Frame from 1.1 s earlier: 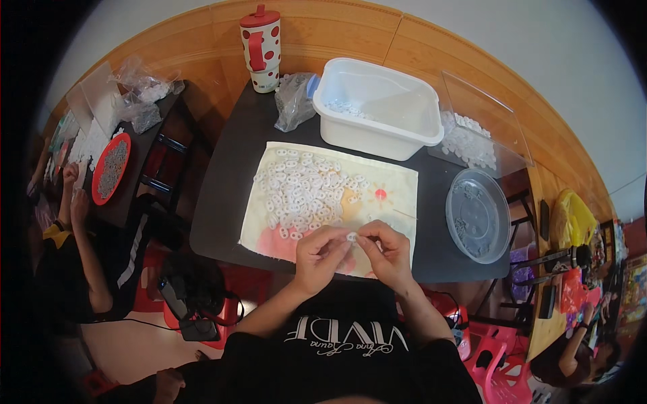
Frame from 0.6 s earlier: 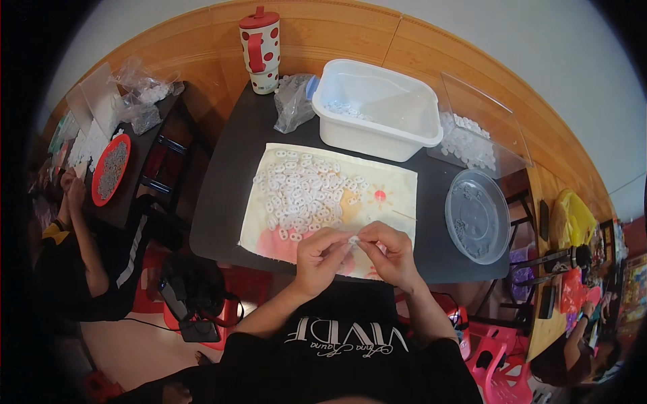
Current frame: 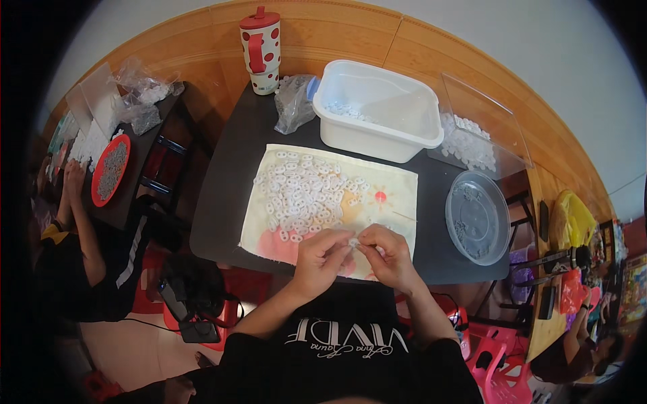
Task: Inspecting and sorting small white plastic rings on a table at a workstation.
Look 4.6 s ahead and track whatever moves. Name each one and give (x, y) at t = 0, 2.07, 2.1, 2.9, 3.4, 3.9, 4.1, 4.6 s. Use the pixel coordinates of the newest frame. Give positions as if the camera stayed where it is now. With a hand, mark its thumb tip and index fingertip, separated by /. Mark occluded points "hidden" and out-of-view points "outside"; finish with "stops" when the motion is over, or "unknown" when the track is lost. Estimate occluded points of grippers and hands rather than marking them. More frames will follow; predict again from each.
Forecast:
small white plastic ring: hidden hidden hidden hidden (342, 232) (352, 247) stops
right hand: (361, 246)/(363, 242) (382, 239)/(380, 238) (393, 231)/(392, 229) (360, 207)/(358, 202) (352, 241)/(347, 238) (435, 219)/(434, 214) (471, 221)/(470, 216) (467, 212)/(465, 207)

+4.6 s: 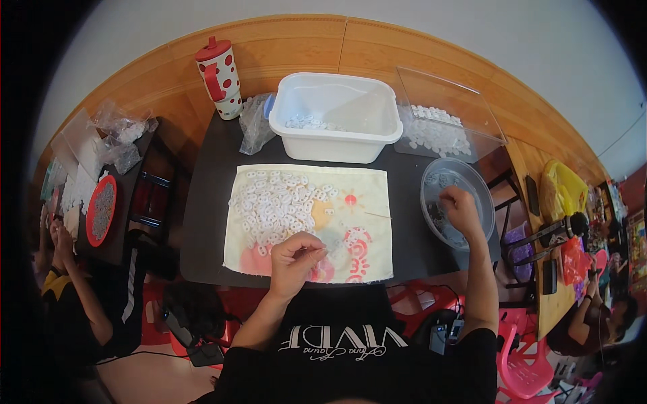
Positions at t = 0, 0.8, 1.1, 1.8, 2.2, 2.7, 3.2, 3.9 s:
small white plastic ring: (327, 249) (323, 243) (325, 245) (326, 248) (326, 248) (312, 242) (306, 238) (312, 239)
left hand: (323, 253)/(322, 249) (321, 251)/(322, 240) (323, 254)/(325, 242) (323, 256)/(326, 245) (323, 255)/(324, 244) (313, 249)/(311, 236) (307, 248)/(303, 232) (312, 250)/(311, 236)
right hand: (446, 201)/(443, 196) (444, 192)/(439, 191) (386, 222)/(386, 220) (332, 250)/(333, 247) (333, 251)/(331, 245) (348, 220)/(345, 213) (344, 194)/(344, 189) (348, 209)/(342, 203)

